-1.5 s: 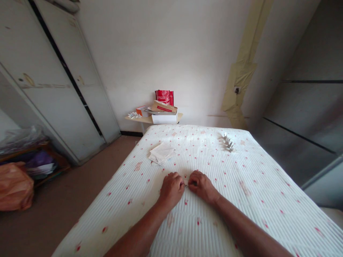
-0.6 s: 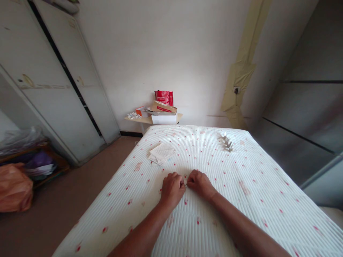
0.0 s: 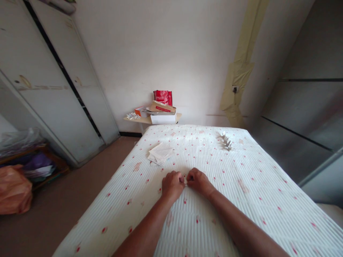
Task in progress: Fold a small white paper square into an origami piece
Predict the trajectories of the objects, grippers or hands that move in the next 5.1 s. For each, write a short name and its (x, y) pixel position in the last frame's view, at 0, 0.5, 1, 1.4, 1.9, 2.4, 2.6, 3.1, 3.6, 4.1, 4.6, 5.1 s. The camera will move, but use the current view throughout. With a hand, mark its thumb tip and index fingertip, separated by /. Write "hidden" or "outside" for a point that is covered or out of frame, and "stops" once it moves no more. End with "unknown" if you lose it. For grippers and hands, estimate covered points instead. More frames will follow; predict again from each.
left hand: (181, 183)/(182, 182) (180, 183)/(182, 183) (178, 184)/(183, 186) (188, 191)/(183, 187) (191, 197)/(185, 190) (179, 189)/(187, 185) (181, 189)/(186, 185) (183, 187)/(186, 187) (183, 185)/(186, 187) (184, 184)/(186, 186) stops
right hand: (192, 183)/(189, 183) (192, 182)/(188, 180) (192, 180)/(186, 183) (188, 179)/(179, 178) (186, 179)/(181, 178) (199, 183)/(196, 185) (195, 186)/(189, 184) (190, 186)/(191, 189) (192, 182)/(190, 188) (193, 182)/(190, 185) stops

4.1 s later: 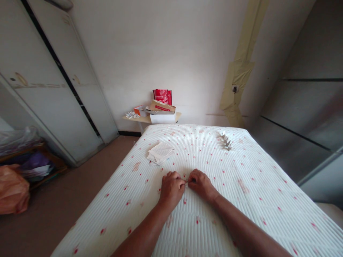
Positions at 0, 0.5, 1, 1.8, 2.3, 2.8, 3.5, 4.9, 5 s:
left hand: (183, 184)/(186, 185) (185, 184)/(186, 185) (185, 185)/(185, 184) (184, 185)/(185, 184) (184, 185)/(184, 177) (182, 183)/(182, 183) (183, 178)/(183, 183) (183, 186)/(182, 192) (182, 186)/(182, 192)

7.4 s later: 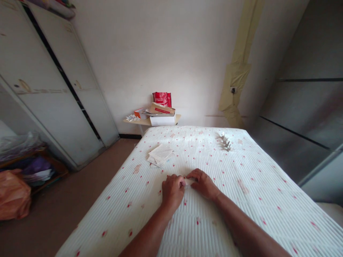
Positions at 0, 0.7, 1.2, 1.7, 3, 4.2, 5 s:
left hand: (181, 186)/(183, 186) (183, 191)/(185, 189) (194, 194)/(187, 187) (180, 194)/(186, 184) (182, 187)/(184, 192) (181, 186)/(182, 189) (179, 186)/(181, 185)
right hand: (196, 184)/(187, 179) (195, 183)/(186, 179) (192, 179)/(186, 176) (194, 179)/(184, 179) (191, 186)/(189, 189) (192, 182)/(190, 185) (189, 184)/(190, 184)

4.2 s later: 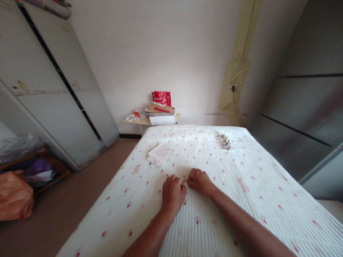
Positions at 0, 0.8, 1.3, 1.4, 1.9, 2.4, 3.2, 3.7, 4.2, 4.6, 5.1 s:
left hand: (181, 186)/(182, 189) (179, 186)/(181, 184) (181, 186)/(183, 181) (182, 187)/(183, 183) (183, 187)/(184, 186) (181, 183)/(183, 179) (183, 190)/(187, 185) (184, 190)/(187, 186) (183, 188)/(184, 189) stops
right hand: (192, 182)/(190, 185) (189, 183)/(190, 183) (195, 182)/(192, 183) (195, 182)/(191, 181) (189, 182)/(185, 179) (189, 184)/(191, 182) (194, 186)/(188, 185) (192, 187)/(186, 185) (191, 185)/(189, 187) stops

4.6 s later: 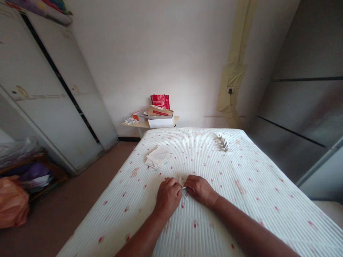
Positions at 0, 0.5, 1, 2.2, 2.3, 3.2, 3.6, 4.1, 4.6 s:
left hand: (178, 189)/(181, 193) (178, 187)/(180, 191) (178, 186)/(178, 189) (178, 186)/(178, 188) (178, 186)/(178, 187) (177, 187)/(178, 185) (177, 187)/(178, 185) (177, 187)/(179, 185) (179, 186)/(185, 178)
right hand: (189, 187)/(187, 190) (188, 185)/(187, 190) (188, 185)/(186, 186) (187, 182)/(187, 184) stops

